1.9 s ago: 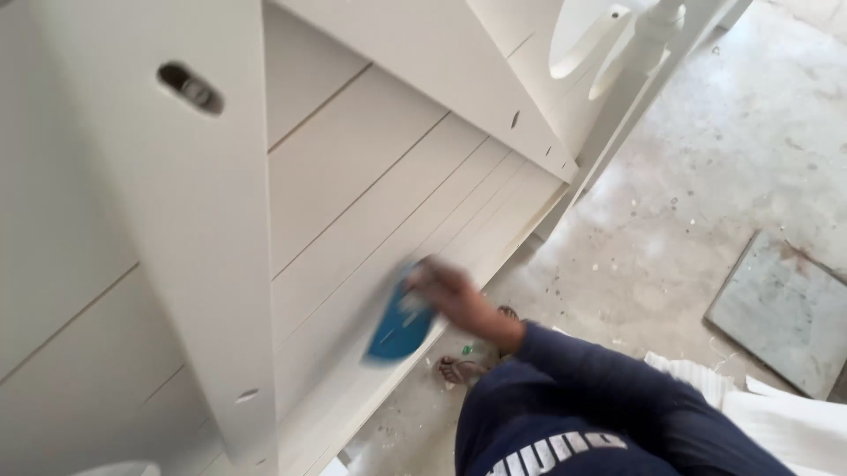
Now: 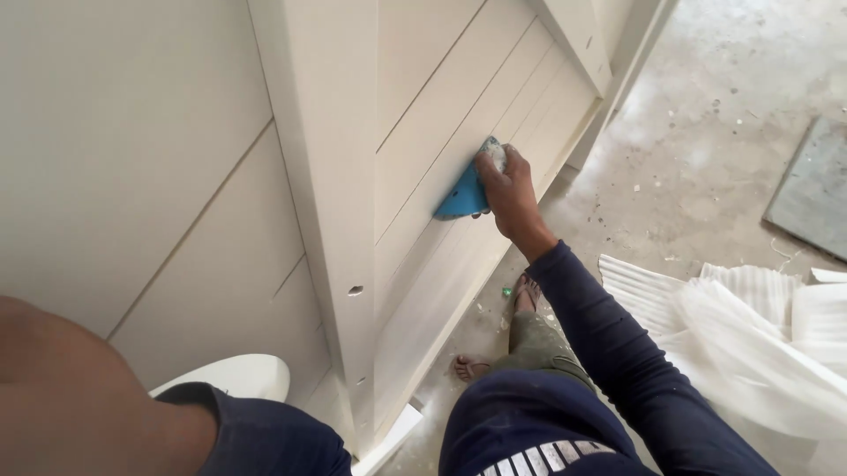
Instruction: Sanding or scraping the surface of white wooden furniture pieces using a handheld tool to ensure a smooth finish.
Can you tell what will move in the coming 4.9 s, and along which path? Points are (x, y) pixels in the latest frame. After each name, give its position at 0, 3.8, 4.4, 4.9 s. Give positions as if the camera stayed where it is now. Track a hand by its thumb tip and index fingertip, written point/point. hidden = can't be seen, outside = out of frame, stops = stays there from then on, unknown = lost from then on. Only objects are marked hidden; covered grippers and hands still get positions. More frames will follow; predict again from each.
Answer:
blue semicircular scraper: (470, 189) (421, 327) (425, 309) (412, 300)
right hand: (479, 157)/(479, 163) (420, 349)/(408, 332) (496, 303)/(462, 299) (565, 178)/(551, 173)

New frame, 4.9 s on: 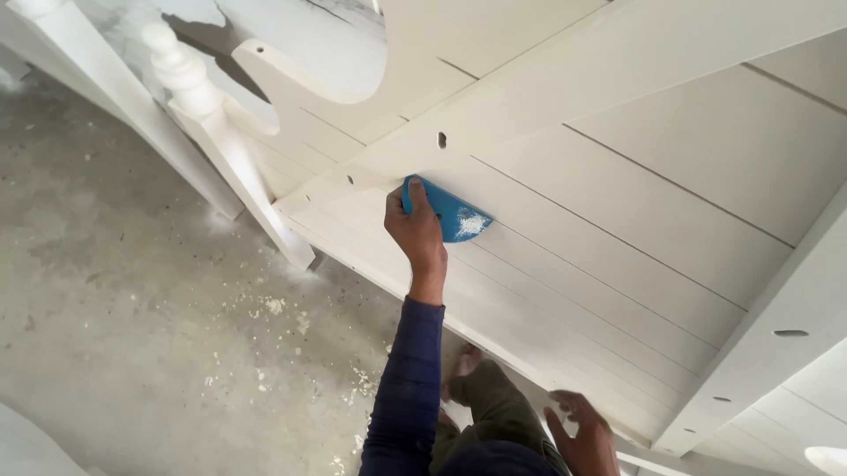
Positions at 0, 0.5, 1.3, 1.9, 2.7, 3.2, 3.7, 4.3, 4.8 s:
blue semicircular scraper: (449, 214) (437, 243) (413, 321) (412, 264) (480, 302) (592, 384) (415, 283) (366, 247) (365, 242)
left hand: (412, 181)/(422, 189) (405, 209)/(412, 223) (378, 298)/(391, 291) (376, 239)/(388, 242) (450, 280)/(460, 285) (592, 369)/(586, 365) (382, 269)/(392, 272) (335, 229)/(347, 232) (333, 224)/(343, 233)
right hand: (548, 408)/(553, 394) (570, 414)/(569, 401) (538, 405)/(534, 386) (562, 400)/(561, 386) (575, 411)/(576, 409) (599, 429)/(599, 429) unknown

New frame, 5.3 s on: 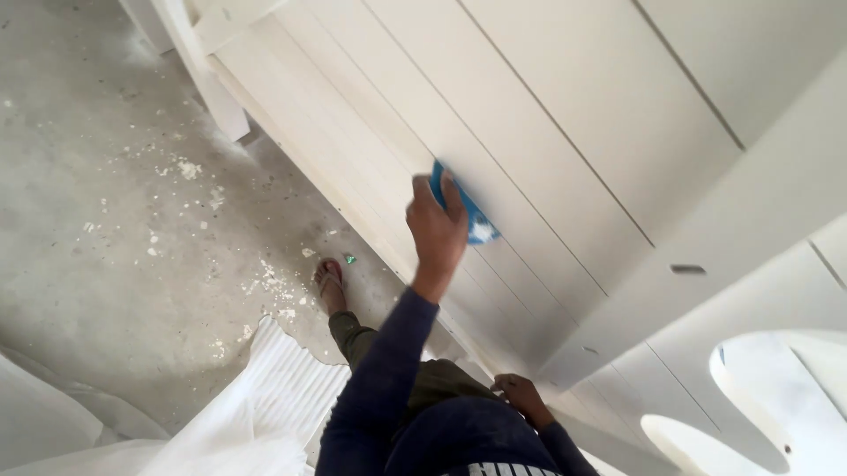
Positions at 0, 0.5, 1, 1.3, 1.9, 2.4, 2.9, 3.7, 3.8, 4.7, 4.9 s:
blue semicircular scraper: (464, 209) (540, 292) (526, 291) (512, 275) (533, 298) (477, 241) (517, 284) (368, 138) (333, 121) (347, 95) (303, 95)
left hand: (448, 176)/(447, 190) (534, 277)/(526, 286) (555, 311)/(552, 307) (548, 290)/(550, 291) (569, 316)/(563, 309) (516, 260)/(516, 257) (551, 298)/(555, 307) (399, 146)/(408, 158) (363, 127)/(374, 136) (327, 75)/(342, 83) (280, 71)/(286, 69)
right hand: (502, 377)/(496, 378) (500, 392)/(493, 394) (502, 396)/(497, 397) (503, 397)/(498, 400) (504, 398)/(499, 400) (498, 415)/(494, 417) (499, 407)/(496, 405) (498, 410)/(494, 399) (495, 405)/(492, 398) (452, 335)/(450, 338) (448, 330)/(449, 334)

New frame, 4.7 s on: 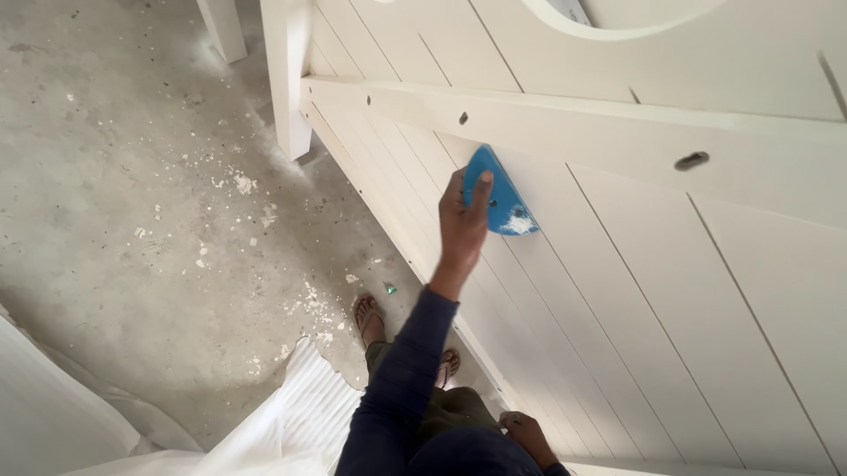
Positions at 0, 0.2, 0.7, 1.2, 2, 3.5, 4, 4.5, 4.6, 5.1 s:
blue semicircular scraper: (499, 198) (452, 187) (450, 169) (461, 166) (594, 387) (460, 185) (459, 173) (453, 162) (465, 173) (570, 356)
left hand: (487, 177)/(491, 181) (437, 163)/(435, 153) (437, 142)/(436, 142) (453, 136)/(450, 150) (591, 370)/(582, 371) (456, 147)/(452, 149) (445, 135)/(446, 145) (440, 124)/(439, 141) (450, 136)/(448, 151) (567, 335)/(564, 343)
right hand: (503, 417)/(499, 416) (500, 411)/(498, 412) (499, 418)/(498, 420) (498, 428)/(495, 430) (523, 455)/(525, 452) unknown

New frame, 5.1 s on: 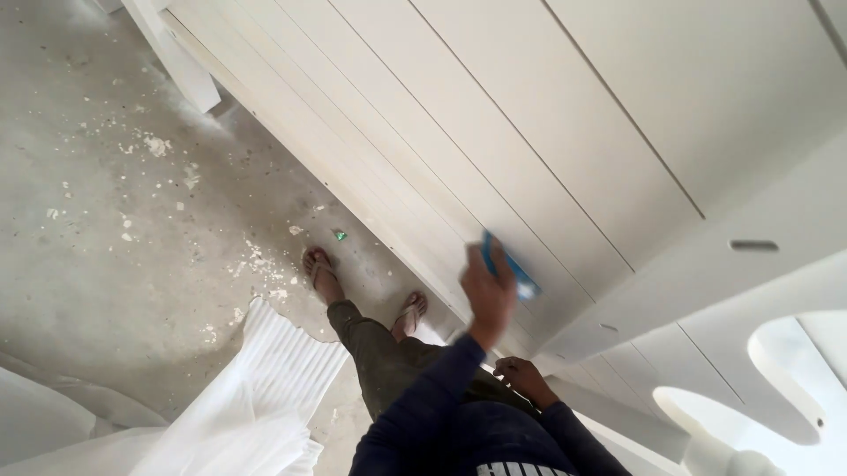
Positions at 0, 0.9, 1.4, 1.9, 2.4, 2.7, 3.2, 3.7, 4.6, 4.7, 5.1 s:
blue semicircular scraper: (507, 267) (455, 231) (320, 121) (296, 107) (296, 100) (301, 98) (295, 94) (342, 137) (556, 322) (555, 320) (469, 267)
left hand: (499, 246)/(500, 256) (455, 219)/(448, 220) (301, 103)/(311, 115) (277, 75)/(286, 85) (269, 69)/(281, 80) (277, 66)/(291, 96) (272, 66)/(286, 98) (328, 121)/(340, 144) (557, 314)/(552, 326) (559, 318)/(554, 329) (460, 250)/(458, 251)

